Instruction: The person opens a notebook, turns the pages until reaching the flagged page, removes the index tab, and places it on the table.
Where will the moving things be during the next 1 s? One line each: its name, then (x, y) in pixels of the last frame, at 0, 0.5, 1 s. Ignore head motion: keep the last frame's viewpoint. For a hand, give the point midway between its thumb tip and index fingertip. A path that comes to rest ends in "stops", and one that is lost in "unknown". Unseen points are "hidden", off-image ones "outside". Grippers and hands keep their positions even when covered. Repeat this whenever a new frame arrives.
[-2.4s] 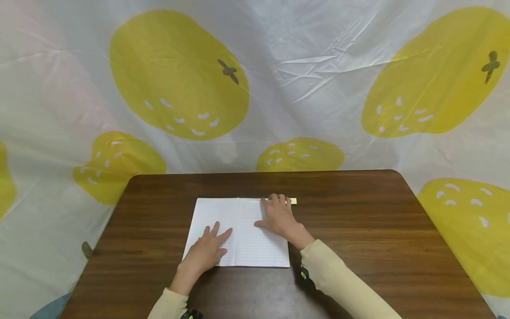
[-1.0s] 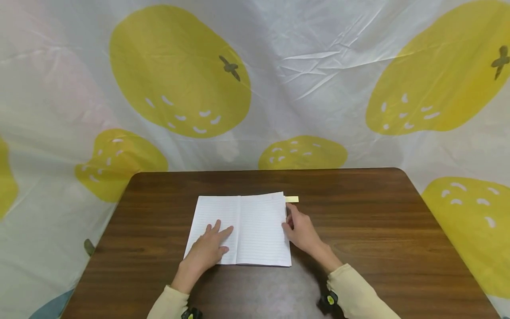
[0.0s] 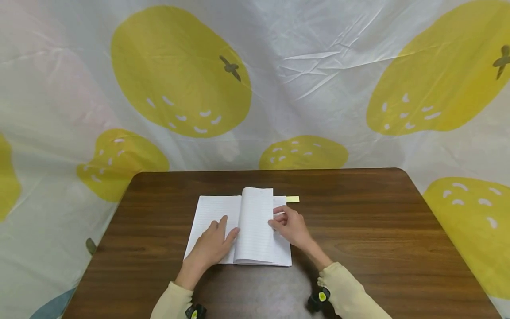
right hand: (273, 215) (260, 215) (248, 217)

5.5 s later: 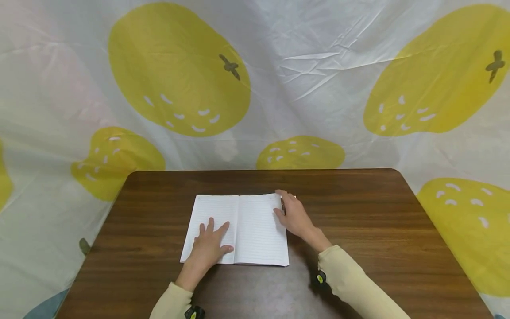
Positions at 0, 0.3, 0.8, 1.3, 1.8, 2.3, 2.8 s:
left hand: (235, 231) (234, 231) (233, 231) (232, 221) (243, 219) (239, 220) (232, 220)
right hand: (277, 198) (282, 203) (283, 219) (273, 217) (260, 212) (251, 212) (251, 218)

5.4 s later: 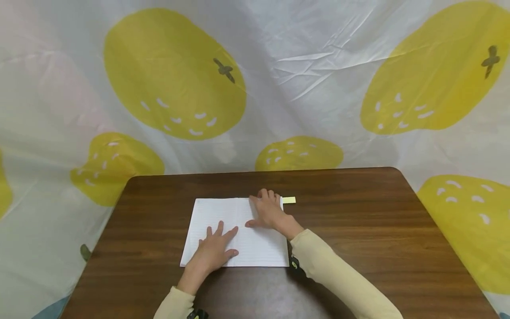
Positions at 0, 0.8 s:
right hand: (251, 207) (270, 204)

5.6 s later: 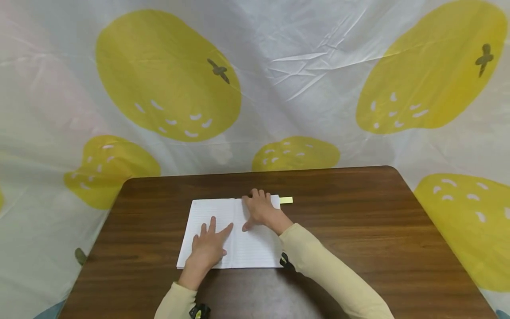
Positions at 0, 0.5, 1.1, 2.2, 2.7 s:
right hand: (247, 210) (258, 211) (271, 206) (278, 229) (269, 225)

